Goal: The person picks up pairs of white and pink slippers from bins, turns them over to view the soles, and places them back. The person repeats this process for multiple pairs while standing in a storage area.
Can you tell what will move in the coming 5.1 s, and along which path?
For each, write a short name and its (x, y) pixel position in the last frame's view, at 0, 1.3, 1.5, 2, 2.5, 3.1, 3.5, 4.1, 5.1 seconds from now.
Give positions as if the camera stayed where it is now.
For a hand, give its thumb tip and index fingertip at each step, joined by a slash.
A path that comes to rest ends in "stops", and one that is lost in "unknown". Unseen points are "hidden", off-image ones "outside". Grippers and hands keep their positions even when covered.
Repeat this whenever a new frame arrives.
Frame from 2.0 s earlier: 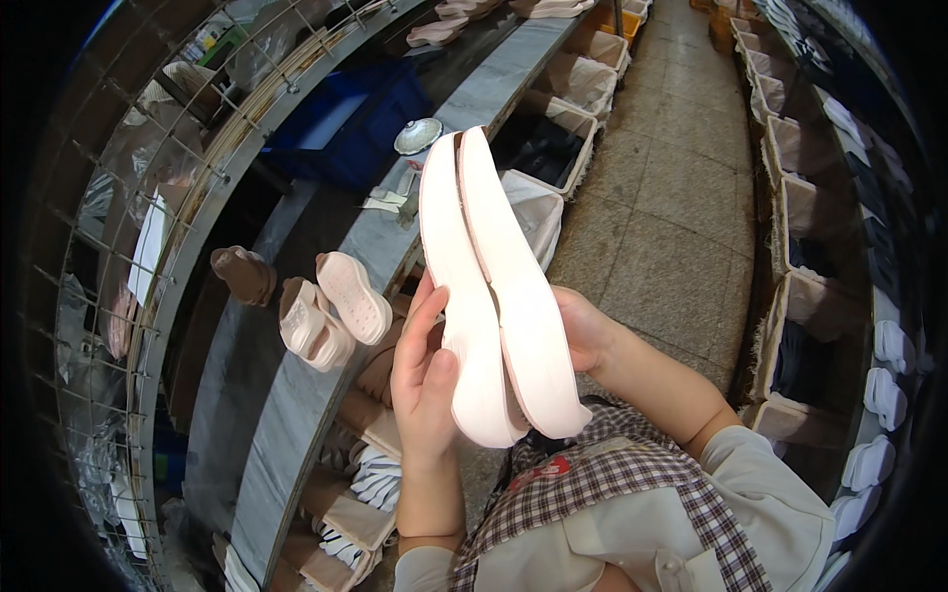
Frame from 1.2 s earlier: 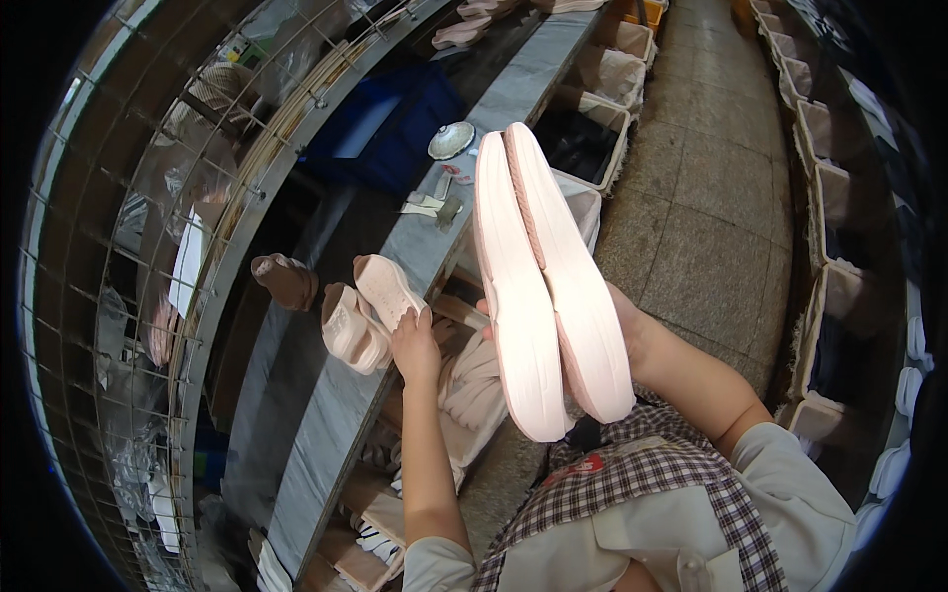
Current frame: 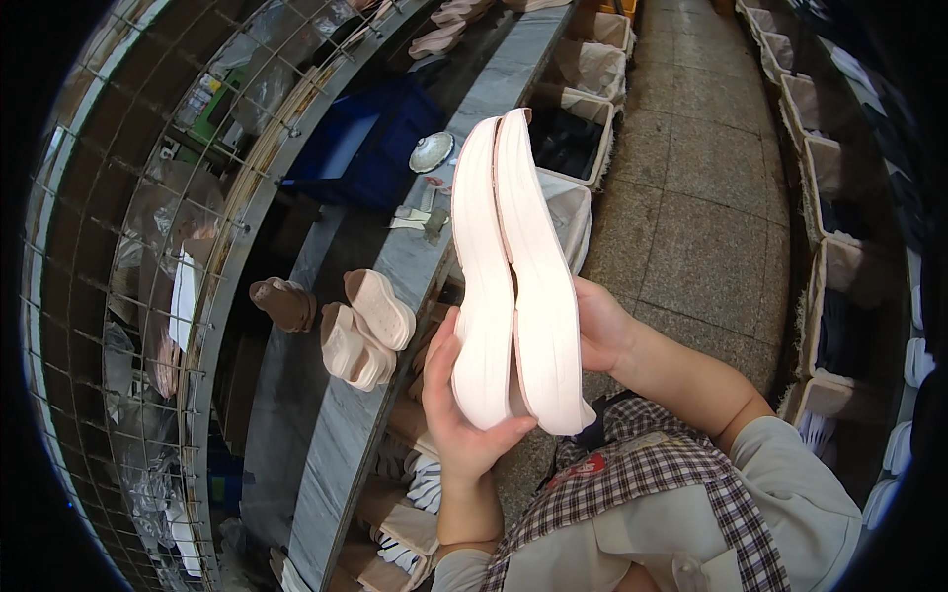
pale pink shoe sole: (542, 277) (565, 276) (558, 268) (540, 270) (528, 275) (527, 295) (526, 293) (467, 333) (456, 339)
pale pink shoe sole: (483, 281) (505, 287) (502, 285) (487, 285) (481, 292) (482, 306) (486, 323) (515, 311) (501, 313)
left hand: (537, 424)/(452, 328) (589, 439)/(470, 331) (584, 432)/(462, 334) (572, 421)/(459, 336) (562, 423)/(454, 341) (535, 408)/(457, 337) (479, 374)/(460, 319) (451, 349)/(483, 297) (449, 332)/(480, 294)
right hand: (539, 262)/(496, 262) (520, 268)/(466, 290) (524, 266)/(481, 287) (531, 259)/(484, 267) (526, 255)/(483, 275) (528, 274)/(498, 287) (536, 277)/(516, 280) (532, 311)/(510, 262) (535, 308)/(501, 277)

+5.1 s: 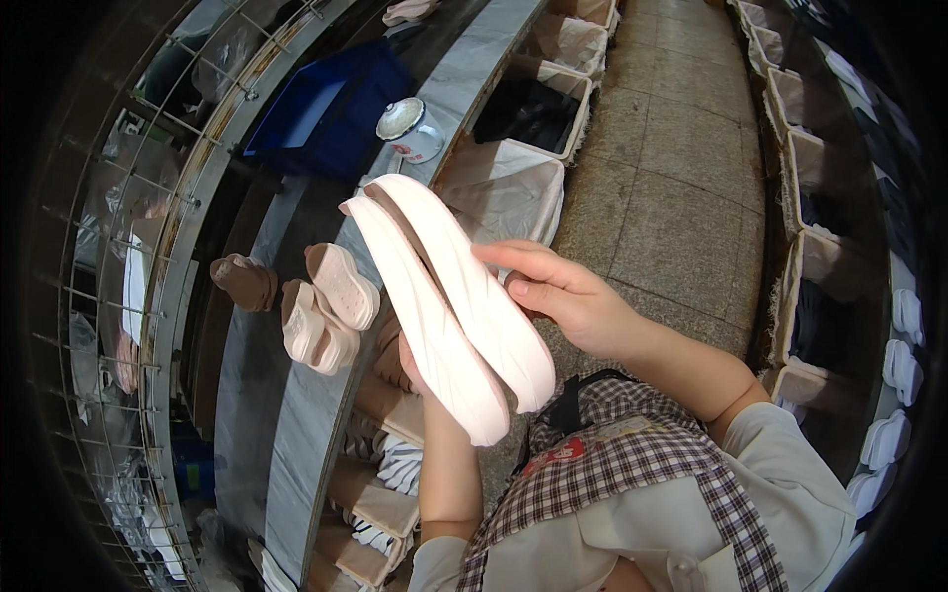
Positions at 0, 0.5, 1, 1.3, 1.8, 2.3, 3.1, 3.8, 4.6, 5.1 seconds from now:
pale pink shoe sole: (424, 323) (418, 326) (436, 341) (457, 366) (464, 352) (529, 287) (555, 386) (450, 320) (433, 360) (435, 365)
pale pink shoe sole: (474, 293) (468, 300) (459, 289) (464, 316) (466, 298) (475, 290) (552, 420) (496, 283) (492, 316) (494, 322)
left hand: (416, 313)/(450, 272) (415, 322)/(447, 279) (444, 354)/(442, 296) (450, 347)/(456, 302) (473, 356)/(436, 293) (527, 357)/(465, 303) (535, 393)/(535, 321) (490, 323)/(507, 298) (474, 319)/(498, 307) (471, 326)/(496, 317)
right hand: (513, 289)/(475, 255) (521, 324)/(486, 284) (530, 363)/(509, 282) (522, 396)/(509, 297) (522, 401)/(523, 284) (553, 303)/(496, 251) (553, 380)/(516, 364) (539, 374)/(516, 280) (536, 447)/(516, 338) (540, 446)/(518, 343)

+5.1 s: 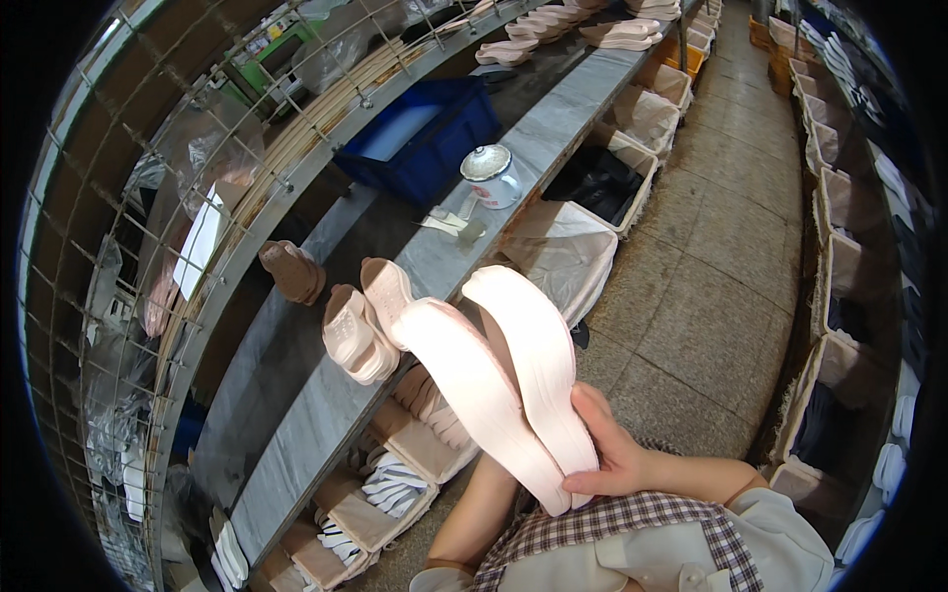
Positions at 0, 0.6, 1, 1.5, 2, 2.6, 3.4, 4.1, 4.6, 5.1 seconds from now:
pale pink shoe sole: (480, 400) (467, 411) (462, 418) (456, 427) (460, 439) (470, 436) (475, 403) (469, 402) (471, 394) (492, 391)
pale pink shoe sole: (542, 373) (578, 370) (594, 383) (641, 383) (635, 406) (610, 425) (573, 390) (544, 367) (585, 344) (655, 310)
dark red pen: hidden hidden hidden hidden hidden hidden hidden hidden (601, 435) (578, 358)
left hand: (515, 372)/(539, 369) (519, 388)/(542, 390) (552, 406)/(571, 414) (528, 397)/(551, 414) (542, 413)/(557, 433) (563, 429)/(572, 448) (494, 417)/(513, 397) (457, 421)/(486, 395) (460, 416)/(461, 387) (485, 424)/(461, 393)
right hand: (561, 490)/(567, 396) (556, 493)/(561, 398) (577, 402)/(567, 363) (580, 380)/(576, 367) (582, 394)/(582, 382) (582, 393)/(584, 390) (598, 396)/(601, 407) (603, 461)/(597, 455) (602, 444)/(602, 440) (593, 374)/(584, 403)

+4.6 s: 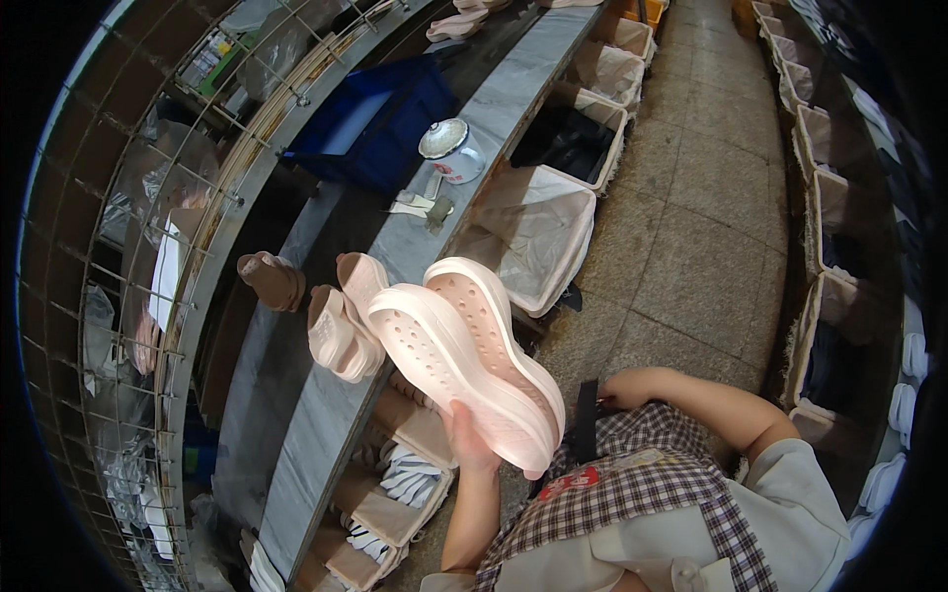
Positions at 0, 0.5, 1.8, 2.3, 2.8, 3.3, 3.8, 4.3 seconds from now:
pale pink shoe sole: (459, 377) (477, 373) (419, 378) (410, 296) (416, 294) (432, 303) (431, 314) (411, 340)
pale pink shoe sole: (499, 334) (509, 303) (440, 326) (388, 250) (406, 264) (485, 70) stops
dark red pen: (603, 400) (557, 328) (591, 338) (509, 377) (523, 419) (536, 426) hidden hidden
left hand: (450, 402)/(449, 371) (476, 408)/(448, 378) (424, 397)/(427, 367) (382, 306)/(398, 285) (385, 308)/(401, 285) (405, 323)/(420, 298) (399, 338)/(412, 311) (386, 370)/(388, 339)
right hand: (606, 410)/(605, 405) (575, 344)/(572, 374) (589, 349)/(580, 349) (516, 397)/(513, 400) (530, 434)/(530, 435) (542, 442)/(544, 440) (549, 425)/(542, 414) (510, 425)/(507, 416)

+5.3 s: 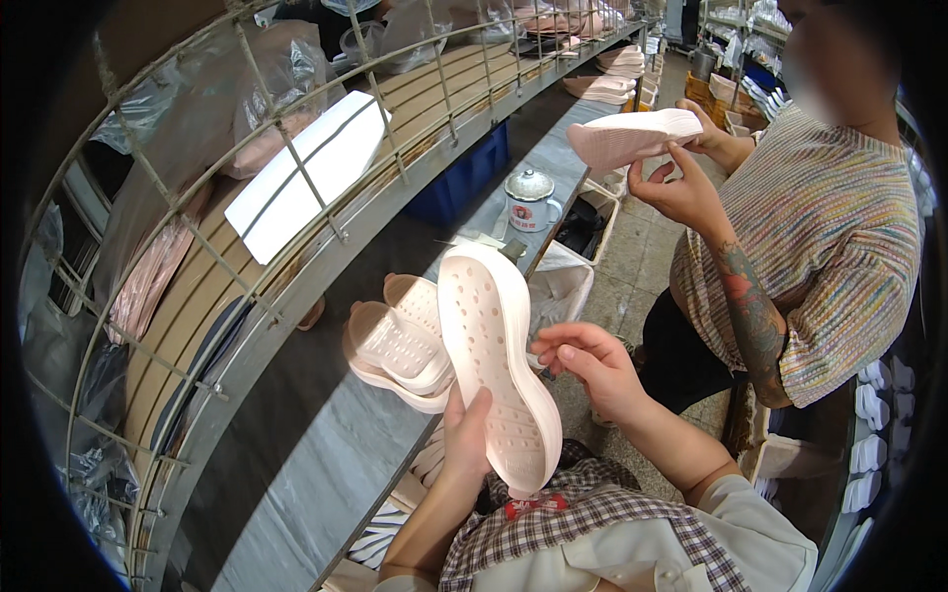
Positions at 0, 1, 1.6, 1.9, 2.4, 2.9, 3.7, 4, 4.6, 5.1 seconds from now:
pale pink shoe sole: (496, 364) (514, 363) (518, 318) (526, 291) (431, 304) stops
stack of three pale pink shoe soles: (311, 312) (311, 312) (311, 312) (311, 312) hidden hidden (465, 465) (544, 471) (564, 466) (555, 489)
left hand: (486, 390)/(480, 363) (360, 406)/(325, 366) (389, 417)/(368, 392) (382, 423)/(361, 399) (314, 375)/(300, 368) (294, 319)/(291, 312) (488, 556)/(462, 514) (524, 490)/(512, 449) (538, 452)/(553, 428) (530, 445)/(551, 456)
right hand: (563, 349)/(544, 325) (610, 343)/(601, 318) (556, 383)/(531, 395) (560, 345)/(542, 352) (478, 313)/(485, 308) (519, 414)/(522, 417) (545, 528)/(522, 469) (614, 531)/(596, 470) (617, 509)/(605, 461) (621, 476)/(571, 482)

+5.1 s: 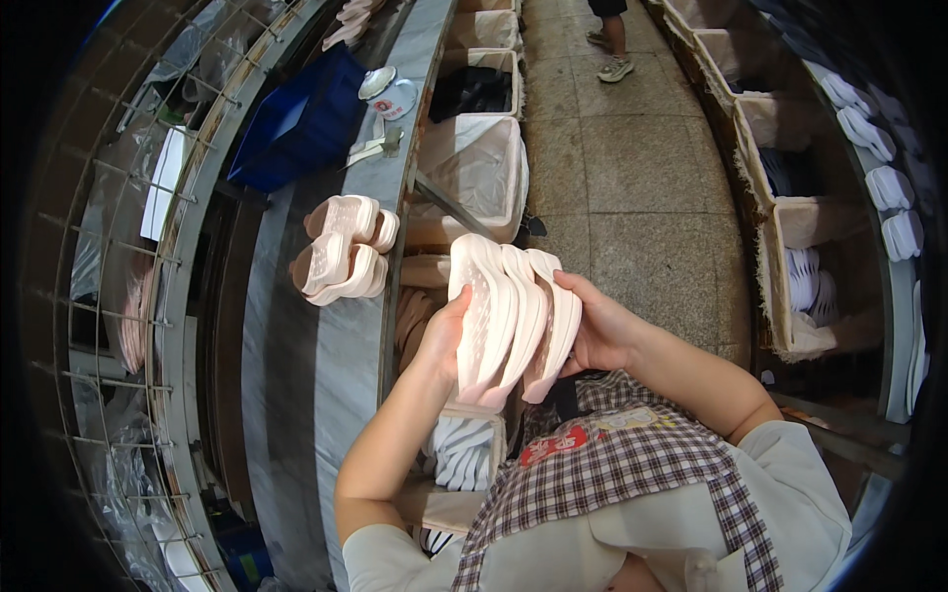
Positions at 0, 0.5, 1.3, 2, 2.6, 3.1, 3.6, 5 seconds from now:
stack of three pale pink shoe soles: (511, 318) (515, 301) (471, 278) (456, 280) (452, 275) (452, 270) (475, 268) (435, 280)
left hand: (468, 286)/(502, 289) (460, 276)/(503, 272) (439, 285)/(470, 256) (433, 280)/(455, 250) (435, 280)/(451, 249) (445, 279)/(453, 249) (481, 301)/(471, 278) (444, 305)/(473, 275)
right hand: (556, 271)/(520, 303) (561, 266)/(523, 284) (553, 313)/(526, 257) (549, 330)/(520, 259) (549, 327)/(527, 264) (542, 336)/(526, 264) (561, 312)/(535, 255) (567, 297)/(541, 273)

